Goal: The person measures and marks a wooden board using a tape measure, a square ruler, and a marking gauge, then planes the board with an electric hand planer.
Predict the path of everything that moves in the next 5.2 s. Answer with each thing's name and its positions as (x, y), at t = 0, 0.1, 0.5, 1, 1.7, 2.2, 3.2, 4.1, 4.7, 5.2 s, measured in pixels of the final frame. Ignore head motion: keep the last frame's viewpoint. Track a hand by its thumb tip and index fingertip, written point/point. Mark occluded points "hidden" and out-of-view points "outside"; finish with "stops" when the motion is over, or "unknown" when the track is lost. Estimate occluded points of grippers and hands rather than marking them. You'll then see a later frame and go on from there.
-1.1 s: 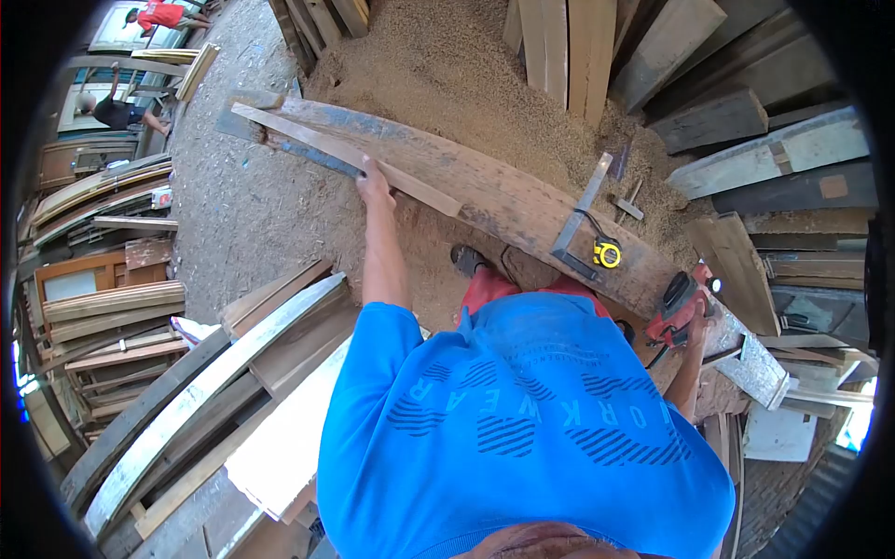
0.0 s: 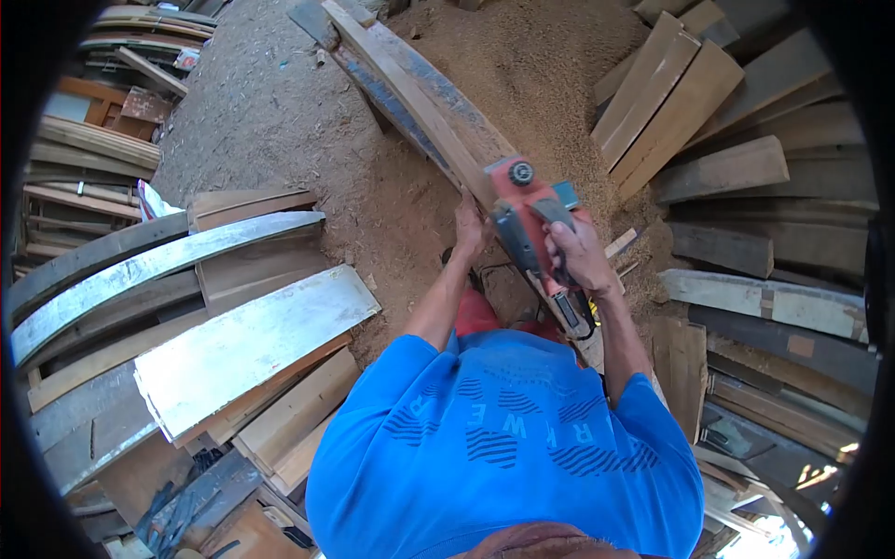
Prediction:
red electric hand planer: (534, 226) (516, 227) (479, 179) (455, 140) (444, 122) (519, 219) (445, 114) (404, 73) (482, 102) (544, 202)
left hand: (492, 211)/(470, 188) (490, 211)/(473, 190) (491, 214)/(478, 193) (488, 218)/(475, 196) (486, 224)/(470, 199) (480, 225)/(477, 210) (483, 225)/(466, 194) (484, 227)/(468, 195) (465, 194)/(446, 179) (515, 256)/(508, 234)
right hand: (555, 226)/(547, 234) (539, 233)/(534, 243) (486, 175)/(494, 191) (455, 128)/(454, 141) (443, 107)/(446, 124) (531, 236)/(527, 240) (438, 98)/(447, 117) (396, 55)/(407, 76) (485, 68)/(483, 88) (549, 191)/(545, 206)

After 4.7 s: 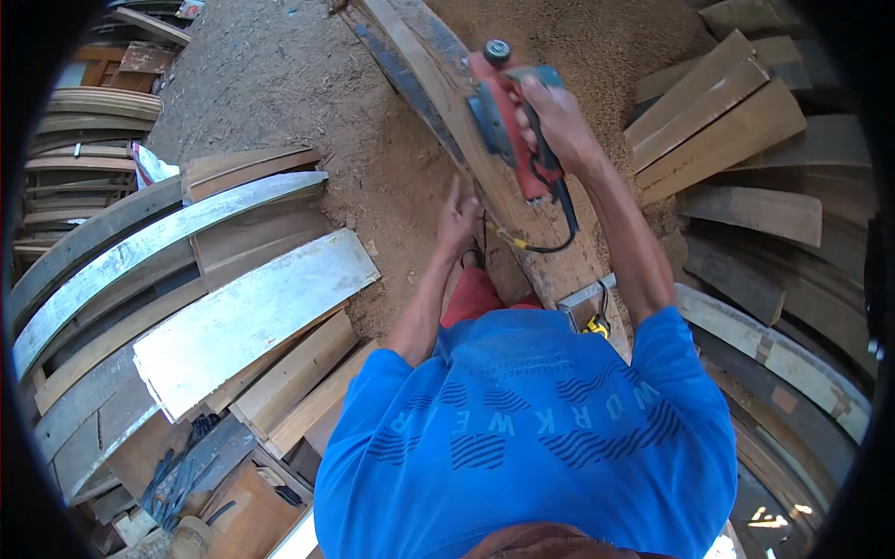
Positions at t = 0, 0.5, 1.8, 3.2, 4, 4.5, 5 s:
red electric hand planer: (515, 120) (567, 254) (365, 2) (392, 53) outside (501, 67) (606, 258)
long light wooden board: (445, 98) (445, 98) (445, 98) (445, 98) (445, 98) (445, 98) (418, 58)
left hand: (478, 201)/(458, 176) (524, 276)/(519, 247) (447, 222)/(446, 216) (435, 174)/(427, 166) (402, 73)/(387, 77) (402, 71)/(384, 78) (504, 169)/(458, 144)
right hand: (525, 78)/(518, 100) (575, 248)/(566, 255) outside (390, 30)/(402, 54) outside (519, 45)/(516, 59) (611, 243)/(607, 250)

